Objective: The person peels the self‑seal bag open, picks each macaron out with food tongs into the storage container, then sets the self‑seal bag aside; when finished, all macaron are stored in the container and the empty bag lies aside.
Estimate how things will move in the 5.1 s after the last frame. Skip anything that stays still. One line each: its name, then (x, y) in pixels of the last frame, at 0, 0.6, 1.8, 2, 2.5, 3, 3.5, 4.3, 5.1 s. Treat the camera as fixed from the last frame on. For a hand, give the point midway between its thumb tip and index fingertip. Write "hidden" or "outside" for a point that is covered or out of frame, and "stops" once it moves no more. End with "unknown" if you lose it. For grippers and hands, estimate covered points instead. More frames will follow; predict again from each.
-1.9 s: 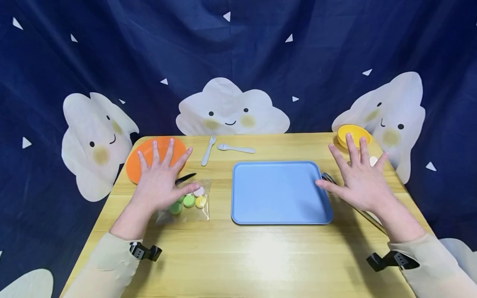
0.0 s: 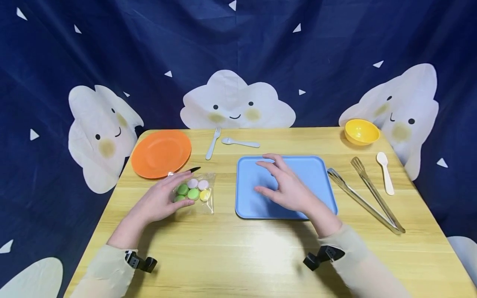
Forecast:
right hand: (254, 176) (235, 185) (211, 210) (209, 208) (211, 203) (217, 199) (206, 198) (211, 193) (219, 186)

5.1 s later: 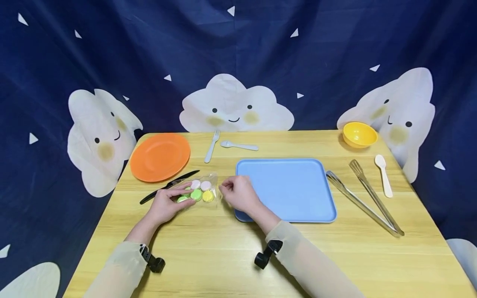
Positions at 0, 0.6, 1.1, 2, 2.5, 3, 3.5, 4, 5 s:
left hand: (192, 197) (192, 197) (192, 197) (192, 197) (192, 197) (191, 197) (189, 195) (182, 196) (176, 194)
right hand: (218, 189) (213, 191) (212, 190) (209, 182) (218, 177) (220, 180) (217, 195) (211, 193) (212, 190)

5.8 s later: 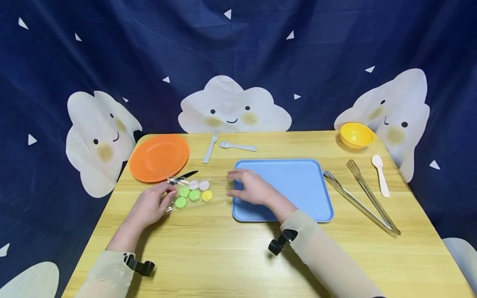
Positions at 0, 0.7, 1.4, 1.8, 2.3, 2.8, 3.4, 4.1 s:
metal food tongs: (364, 199) (364, 199) (364, 199) (364, 199) (364, 196) (366, 186) (354, 173) (303, 172)
right hand: (225, 185) (274, 173) (344, 180) (365, 196) (366, 203) (371, 196) (355, 184) (306, 182)

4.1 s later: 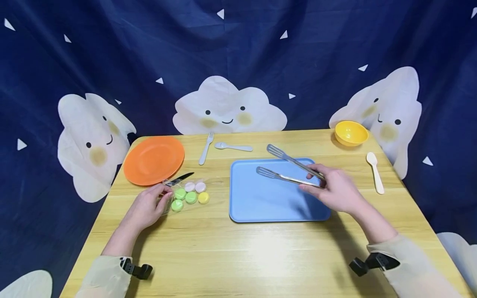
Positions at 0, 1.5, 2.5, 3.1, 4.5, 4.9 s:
metal food tongs: (299, 172) (233, 191) (234, 192) (266, 179) (258, 184) (242, 191)
yellow macaron: (203, 197) (202, 199) (209, 192) (237, 176) (249, 171) (249, 171)
right hand: (302, 181) (239, 194) (240, 194) (269, 183) (264, 188) (249, 193)

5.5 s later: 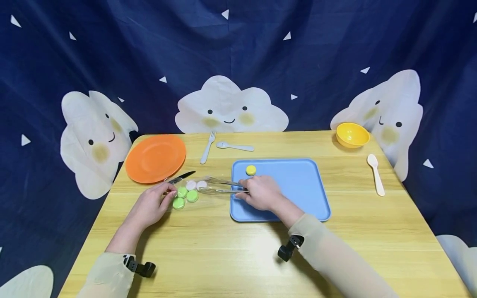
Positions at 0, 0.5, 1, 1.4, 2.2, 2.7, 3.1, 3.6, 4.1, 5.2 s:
metal food tongs: (230, 187) (226, 187) (229, 188) (243, 185) (287, 173) (299, 175) (300, 177) (292, 176) (258, 188) (218, 192)
pale pink macaron: (202, 185) (201, 186) (205, 187) (217, 182) (258, 165) (273, 166) (276, 168) stops
right hand: (235, 193) (231, 195) (236, 195) (248, 189) (290, 182) (305, 184) (307, 186) (297, 188) (264, 192) (225, 198)

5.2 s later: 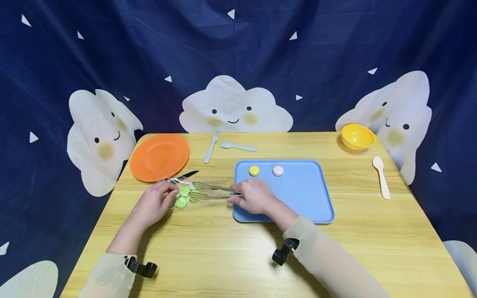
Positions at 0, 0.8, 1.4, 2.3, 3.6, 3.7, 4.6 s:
metal food tongs: (221, 192) (219, 195) (239, 194) (298, 182) (322, 178) (314, 178) (245, 191)
green macaron: (194, 196) (194, 195) (214, 192) (270, 172) (303, 170) stops
right hand: (228, 198) (227, 203) (246, 200) (303, 190) (327, 187) (320, 188) (251, 196)

